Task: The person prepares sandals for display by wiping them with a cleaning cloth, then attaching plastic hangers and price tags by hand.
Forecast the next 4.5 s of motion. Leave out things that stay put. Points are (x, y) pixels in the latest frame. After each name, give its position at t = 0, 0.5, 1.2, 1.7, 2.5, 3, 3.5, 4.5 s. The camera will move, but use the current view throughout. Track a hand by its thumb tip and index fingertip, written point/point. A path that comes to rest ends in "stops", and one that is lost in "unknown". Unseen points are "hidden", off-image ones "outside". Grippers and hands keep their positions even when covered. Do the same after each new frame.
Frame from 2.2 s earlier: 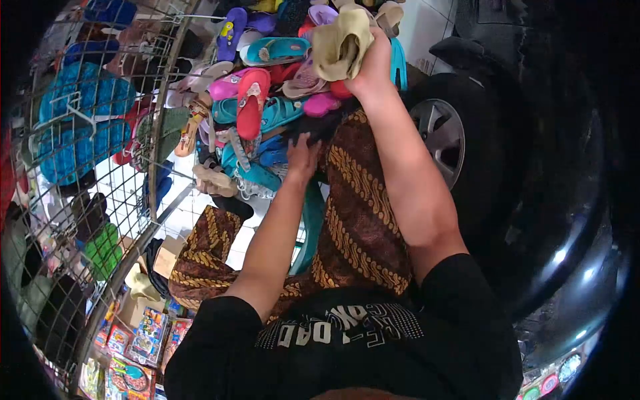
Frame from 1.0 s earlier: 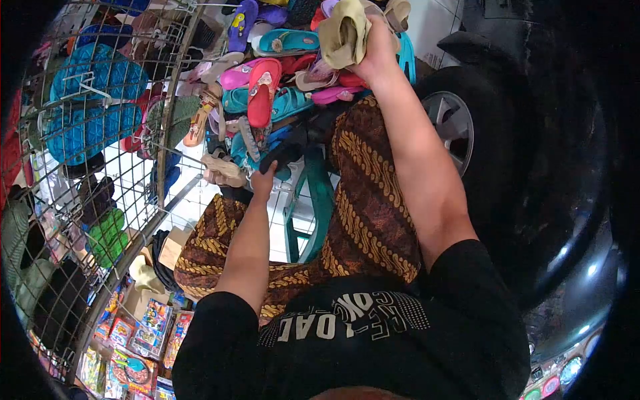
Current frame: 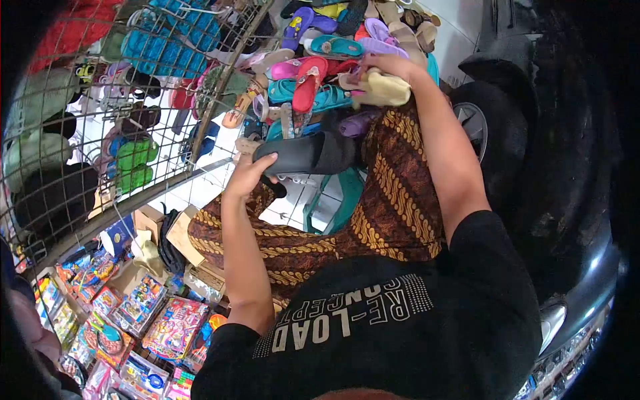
pale yellow cleaning cloth: (383, 89) (355, 153) (334, 139) (340, 145) (336, 164) (342, 154) (346, 165) (376, 73)
black slide sandal: (305, 155) (259, 163) (271, 189) (253, 169) (276, 163) (286, 162) (264, 152) (240, 173)
black slide sandal: hidden (291, 108) (299, 90) (299, 88) (280, 127) (300, 112) (293, 125) (270, 137)
left hand: (275, 154)/(275, 152) (200, 190)/(210, 169) (209, 197)/(221, 167) (231, 171)/(229, 157) (232, 139)/(256, 132) (255, 138)/(286, 135) (221, 136)/(262, 116) (210, 141)/(237, 115)
right hand: (363, 65)/(359, 73) (330, 116)/(326, 133) (306, 115)/(303, 104) (314, 114)/(321, 101) (302, 143)/(308, 130) (312, 125)/(320, 114) (310, 139)/(314, 124) (341, 77)/(347, 58)

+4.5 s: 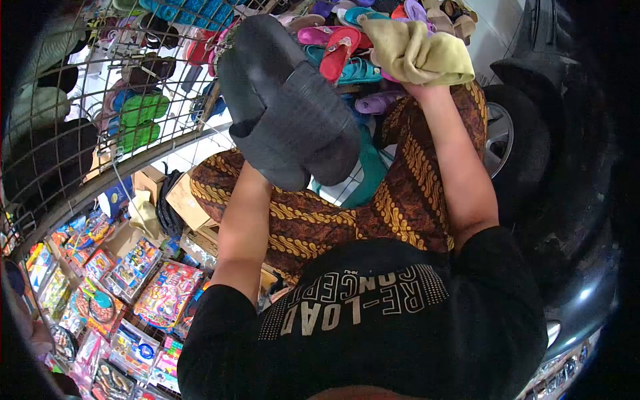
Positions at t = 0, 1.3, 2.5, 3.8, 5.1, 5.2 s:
pale yellow cleaning cloth: (420, 54) (390, 61) (391, 126) (345, 145) (387, 179) (392, 183)
black slide sandal: (262, 135) (260, 111) (278, 117) (260, 109) (257, 160) (266, 169)
black slide sandal: (300, 100) (296, 66) (346, 70) (286, 68) (290, 107) (292, 120)
left hand: (231, 97)/(265, 72) (211, 103)/(241, 68) (233, 94)/(292, 59) (207, 108)/(239, 67) (214, 155)/(218, 130) (222, 163)/(224, 143)
right hand: (383, 51)/(391, 33) (397, 37)/(396, 30) (397, 91)/(376, 83) (350, 136)/(351, 128) (353, 169)/(338, 159) (358, 173)/(342, 162)

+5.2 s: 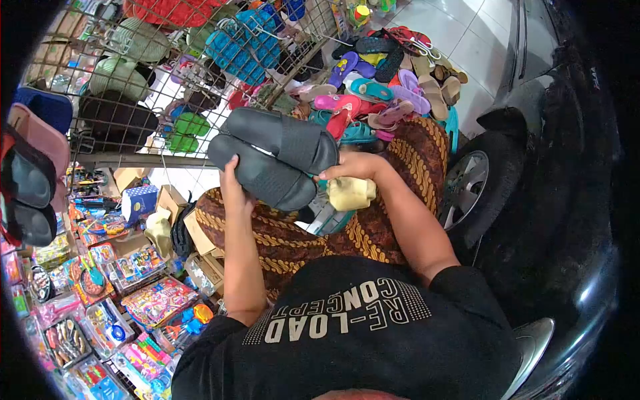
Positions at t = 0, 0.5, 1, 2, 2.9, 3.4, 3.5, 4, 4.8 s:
pale yellow cleaning cloth: (351, 193) (351, 215) (348, 215) (341, 218) (277, 160) (268, 174) (270, 151) (373, 104) (370, 106)
black slide sandal: (262, 173) (281, 237) (284, 239) (286, 233) (267, 205) (283, 202) (289, 205) (291, 240) (264, 176)
black slide sandal: (282, 140) (283, 200) (280, 203) (279, 201) (259, 160) (259, 160) (255, 169) (295, 170) (288, 126)
left hand: (234, 157)/(239, 151) (260, 237)/(245, 231) (246, 208)/(252, 215) (245, 217)/(250, 220) (242, 186)/(254, 183) (238, 188)/(249, 186) (243, 189)/(249, 188) (253, 191)/(261, 187) (322, 173)/(323, 171)
right hand: (321, 179)/(315, 177) (323, 217)/(329, 219) (317, 214)/(324, 217) (333, 219)/(327, 216) (275, 202)/(270, 194) (283, 180)/(280, 164) (274, 177)/(268, 152) (379, 88)/(368, 90) (389, 88)/(369, 84)

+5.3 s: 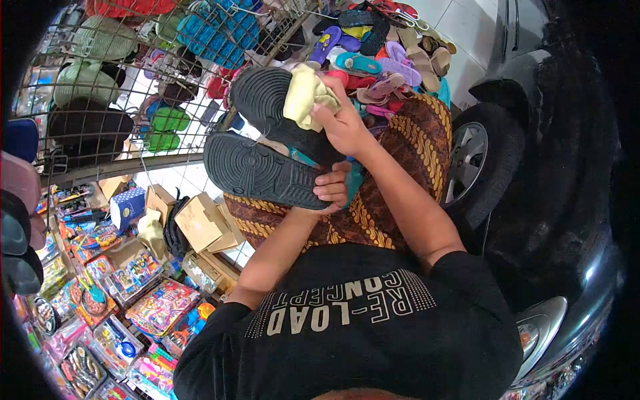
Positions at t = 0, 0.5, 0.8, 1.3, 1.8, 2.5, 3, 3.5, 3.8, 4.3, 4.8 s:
pale yellow cleaning cloth: (308, 97) (329, 128) (237, 94) (308, 127) (279, 166) (319, 115) (372, 76) (353, 71) stops
black slide sandal: (265, 172) (238, 173) (228, 140) (256, 109) (262, 101) (276, 144) (279, 148) (300, 108) (299, 105) (310, 80) (290, 80)
black slide sandal: (280, 112) (233, 114) (259, 39) (290, 65) (291, 66) (297, 99) (299, 118) (327, 110) (327, 105) (341, 90) (328, 67)
left hand: (323, 163)/(333, 168) (292, 139)/(289, 141) (291, 126)/(292, 125) (302, 116)/(317, 108) (284, 123)/(302, 113) (277, 152)/(289, 149) (264, 164)/(279, 161) (296, 142)/(305, 142) (296, 133)/(309, 139) (307, 111)/(301, 111) (312, 113)/(305, 106)
right hand: (310, 106)/(311, 84) (333, 115)/(325, 108) (252, 102)/(255, 58) (317, 133)/(312, 101) (291, 172)/(285, 141) (334, 122)/(339, 96) (344, 131)/(358, 105) (318, 124)/(310, 125) (321, 121)/(309, 122) (335, 108)/(322, 105) (326, 98)/(335, 87)

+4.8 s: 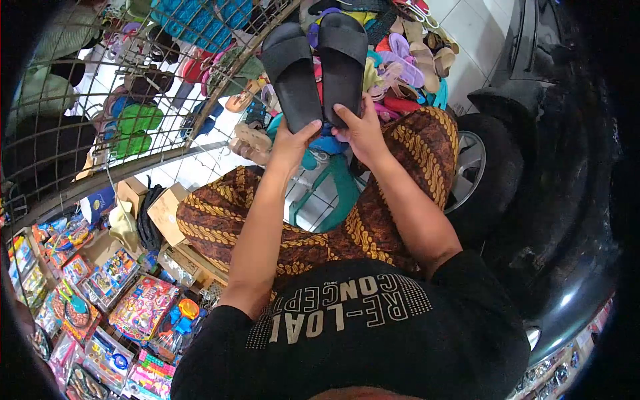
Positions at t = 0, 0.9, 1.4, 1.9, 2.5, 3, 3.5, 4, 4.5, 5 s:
black slide sandal: (292, 77) (319, 78) (345, 93) (252, 166) (287, 145) (294, 146) (353, 109) (356, 99) (360, 99) (358, 87)
black slide sandal: (342, 68) (359, 76) (329, 97) (332, 99) (322, 98) (318, 102) (372, 66) (368, 60) (373, 59) (371, 52)
left hand: (317, 121)/(305, 108) (332, 117)/(326, 108) (295, 114)/(310, 109) (284, 80)/(329, 63) (276, 94)/(310, 78) (285, 90)/(314, 77) (285, 116)/(296, 117) (285, 168)/(287, 166) (280, 155)/(282, 156) (277, 154)/(279, 153)
right hand: (337, 108)/(346, 92) (351, 98)/(342, 103) (347, 109)/(339, 112) (295, 200)/(293, 166) (331, 156)/(376, 130) (372, 120)/(371, 121) (429, 85)/(431, 87) (414, 60)/(416, 67) (421, 59)/(421, 67) (416, 58)/(421, 62)

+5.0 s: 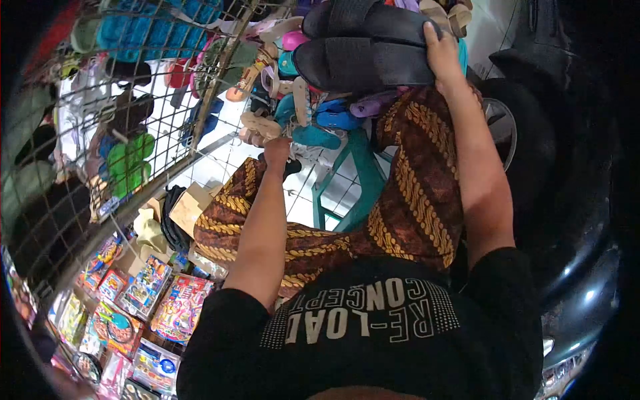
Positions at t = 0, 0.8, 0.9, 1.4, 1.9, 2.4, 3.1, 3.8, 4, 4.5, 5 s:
black slide sandal: (362, 65) (268, 192) (255, 199) (293, 217) (281, 214) (280, 206) (277, 210) (295, 221) (295, 221) (295, 247) (243, 339)
black slide sandal: (370, 22) (284, 147) (274, 154) (347, 203) (330, 194) (320, 182) (325, 190) (356, 218) (356, 218) (358, 243) (298, 351)
white plastic sandal hanger: hidden (325, 140) (316, 146) (392, 168) (419, 156) (327, 200) (292, 223) (321, 237) (315, 227) (312, 263) (266, 344)
left hand: (287, 143)/(290, 141) (235, 174)/(263, 143) (223, 177)/(249, 145) (267, 190)/(299, 159) (273, 181)/(306, 152) (265, 162)/(303, 132) (269, 163)/(310, 136) (284, 172)/(327, 147) (284, 172)/(327, 147) (301, 178)/(340, 158) (214, 189)/(236, 153)
right hand: (426, 25)/(431, 28) (350, 168)/(342, 159) (353, 170)/(334, 167) (356, 148)/(345, 126) (405, 128)/(385, 127) (326, 175)/(320, 181) (296, 209)/(299, 194) (306, 193)/(313, 178) (304, 187)/(311, 169) (308, 239)/(317, 224) (280, 354)/(289, 352)

